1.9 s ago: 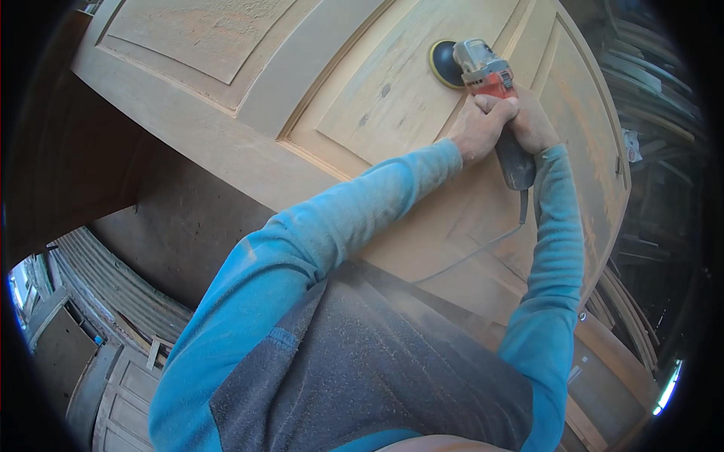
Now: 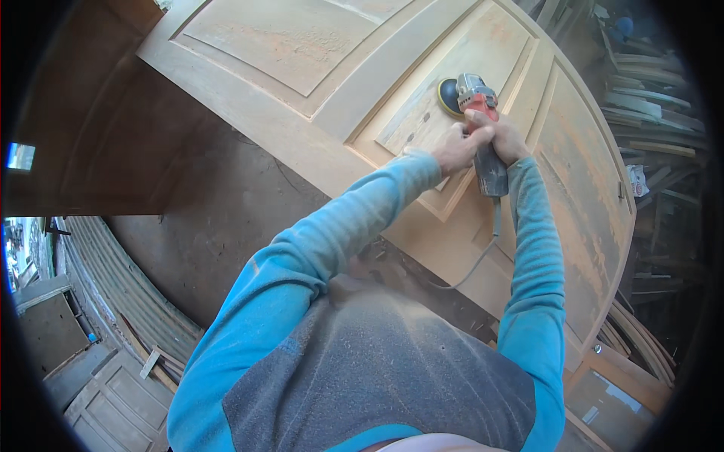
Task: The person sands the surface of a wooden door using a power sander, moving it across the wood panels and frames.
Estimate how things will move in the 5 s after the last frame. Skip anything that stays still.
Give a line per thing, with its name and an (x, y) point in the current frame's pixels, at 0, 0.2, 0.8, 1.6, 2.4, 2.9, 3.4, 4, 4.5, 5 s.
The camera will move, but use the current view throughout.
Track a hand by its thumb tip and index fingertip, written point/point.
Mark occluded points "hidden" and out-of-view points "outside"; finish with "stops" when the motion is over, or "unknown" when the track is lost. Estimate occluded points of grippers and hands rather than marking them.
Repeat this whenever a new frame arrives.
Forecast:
red and gray corded power sander: (481, 118) (464, 128) (346, 104) (250, 50) (258, 49) (189, 27) (291, 41) (354, 52) outside outside
left hand: (485, 136)/(479, 142) (450, 172)/(446, 172) (278, 187)/(297, 184) (170, 148)/(187, 145) (177, 167)/(182, 173) (161, 166)/(165, 172) (173, 177)/(173, 183) (185, 162)/(186, 165) (162, 168)/(164, 175) (164, 157)/(165, 163)
right hand: (472, 118)/(469, 120) (453, 129)/(455, 127) (326, 99)/(342, 94) (268, 42)/(247, 44) (270, 45)/(254, 43) (195, 16)/(187, 25) (306, 36)/(294, 32) (370, 52)/(355, 41) outside outside

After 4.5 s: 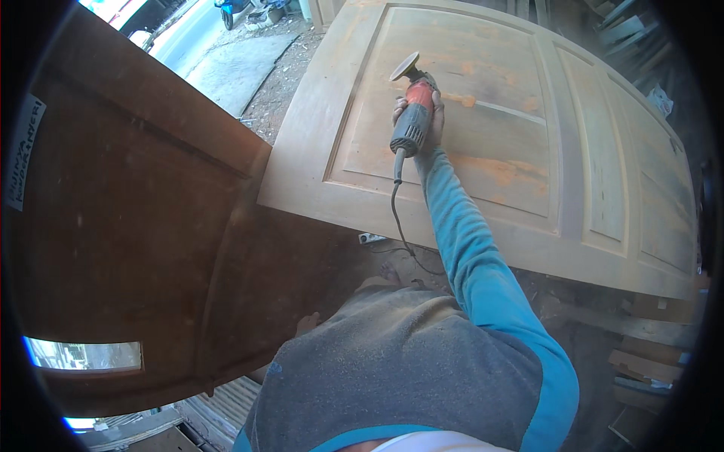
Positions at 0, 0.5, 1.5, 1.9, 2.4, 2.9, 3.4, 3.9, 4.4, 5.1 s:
red and gray corded power sander: (419, 99) (392, 113) (492, 211) (465, 199) (389, 167) (381, 155) (385, 108) (386, 110) (379, 133) (372, 163)
left hand: (317, 315)/(318, 319) (318, 305)/(317, 308) (334, 336)/(331, 337) (393, 288)/(399, 272) (391, 161)/(406, 162) (389, 153)/(398, 151) (389, 102)/(402, 105) (394, 109)/(407, 108) (385, 129)/(402, 132) (373, 157)/(390, 152)
right hand: (434, 91)/(398, 96) (414, 102)/(376, 111) (506, 207)/(480, 198) (449, 201)/(457, 188) (384, 178)/(399, 165) (385, 167)/(388, 151) (383, 116)/(387, 106) (380, 120)/(384, 109) (376, 146)/(378, 133) (372, 175)/(377, 158)

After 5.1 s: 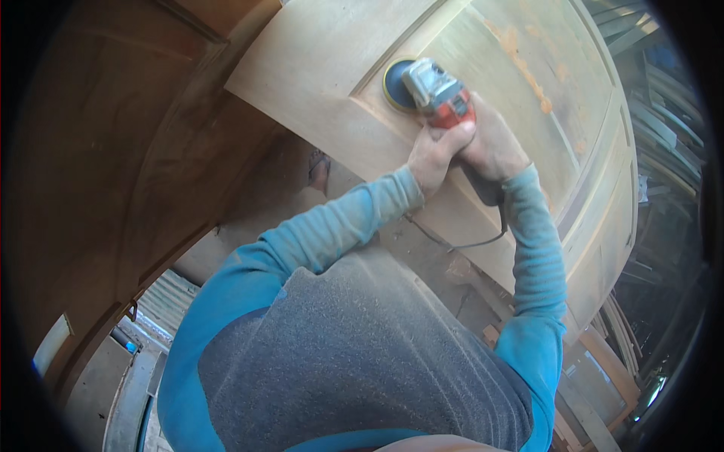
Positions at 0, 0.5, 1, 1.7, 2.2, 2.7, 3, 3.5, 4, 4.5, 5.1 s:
red and gray corded power sander: (451, 114) (491, 55) (497, 64) (471, 134) (464, 135) (471, 93) (473, 76) (513, 97) (515, 137) (494, 143) (488, 128)
left hand: (469, 118)/(479, 118) (503, 63)/(504, 71) (510, 79)/(511, 80) (491, 140)/(492, 133) (481, 139)/(484, 124) (484, 100)/(488, 95) (488, 88)/(492, 86) (528, 111)/(528, 106) (526, 153)/(521, 145) (507, 151)/(509, 140) (498, 144)/(498, 134)
right hand: (446, 130)/(453, 107) (481, 71)/(480, 59) (487, 79)/(489, 68) (463, 148)/(475, 128) (458, 143)/(462, 119) (459, 107)/(462, 85) (462, 95)/(466, 74) (505, 107)/(509, 95) (500, 147)/(506, 132) (483, 157)/(487, 134) (475, 147)/(477, 128)

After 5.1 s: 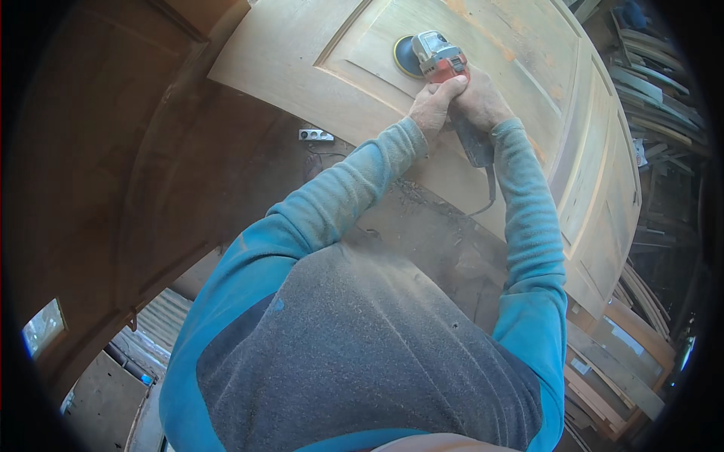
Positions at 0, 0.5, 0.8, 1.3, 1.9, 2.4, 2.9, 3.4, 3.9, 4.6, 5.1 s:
red and gray corded power sander: (448, 75) (461, 113) (481, 118) (498, 114) (480, 110) (445, 64) (487, 101) (503, 139) (517, 146) (532, 158) (541, 177)
left hand: (460, 83)/(462, 82) (480, 118)/(482, 110) (498, 125)/(500, 116) (514, 129)/(511, 118) (493, 120)/(491, 111) (456, 71)/(457, 70) (500, 107)/(502, 111) (519, 145)/(516, 134) (533, 155)/(529, 142) (545, 170)/(537, 154) (553, 188)/(546, 172)
right hand: (440, 92)/(439, 79) (456, 121)/(458, 102) (474, 127)/(477, 108) (493, 129)/(493, 113) (474, 122)/(472, 107) (440, 80)/(440, 74) (480, 115)/(479, 99) (499, 152)/(496, 132) (514, 157)/(511, 139) (528, 176)/(524, 154) (536, 190)/(535, 172)

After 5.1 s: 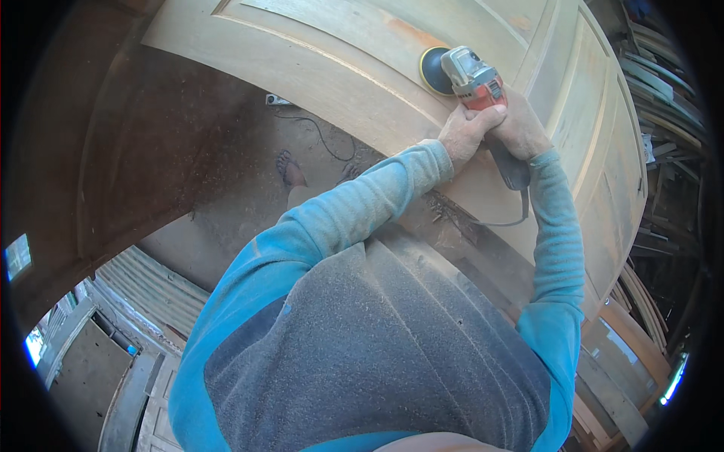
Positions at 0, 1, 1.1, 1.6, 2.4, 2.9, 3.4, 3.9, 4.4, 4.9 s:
red and gray corded power sander: (484, 99) (447, 31) (441, 19) (422, 20) (462, 53) (484, 76) (501, 97) (497, 128) (513, 130) (529, 124)
left hand: (501, 109)/(498, 99) (466, 38)/(472, 43) (456, 17)/(466, 27) (437, 20)/(448, 23) (479, 62)/(490, 68) (500, 83)/(502, 78) (514, 110)/(510, 100) (514, 139)/(513, 121) (536, 141)/(530, 129) (543, 141)/(541, 144)
right hand: (476, 114)/(477, 95) (444, 42)/(444, 32) (436, 34)/(437, 25) (416, 34)/(417, 18) (452, 68)/(457, 55) (476, 85)/(479, 72) (490, 111)/(492, 94) (487, 136)/(492, 111) (506, 142)/(509, 119) (520, 141)/(519, 115)

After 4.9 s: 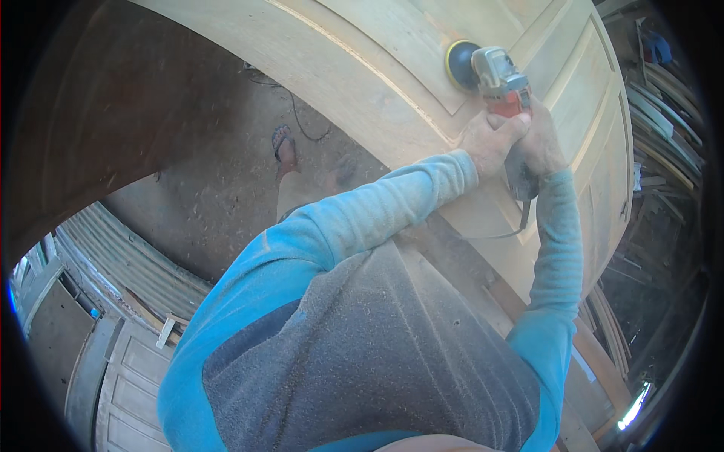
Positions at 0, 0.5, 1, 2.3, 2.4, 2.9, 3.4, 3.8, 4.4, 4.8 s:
red and gray corded power sander: (508, 106) (500, 113) (495, 125) (481, 104) (476, 102) (461, 63) (486, 69) (498, 64) (521, 72) (520, 94)
left hand: (523, 126)/(520, 131) (515, 134)/(511, 131) (512, 138)/(513, 136) (495, 108)/(504, 122) (491, 107)/(497, 113) (471, 69)/(478, 81) (494, 70)/(498, 86) (507, 66)/(511, 84) (529, 80)/(533, 98) (537, 95)/(539, 111)
right hand: (496, 121)/(498, 95) (488, 131)/(489, 102) (487, 140)/(490, 111) (474, 117)/(474, 94) (468, 117)/(468, 93) (447, 69)/(452, 56) (467, 64)/(473, 69) (484, 61)/(488, 65) (506, 83)/(508, 73) (517, 94)/(514, 80)

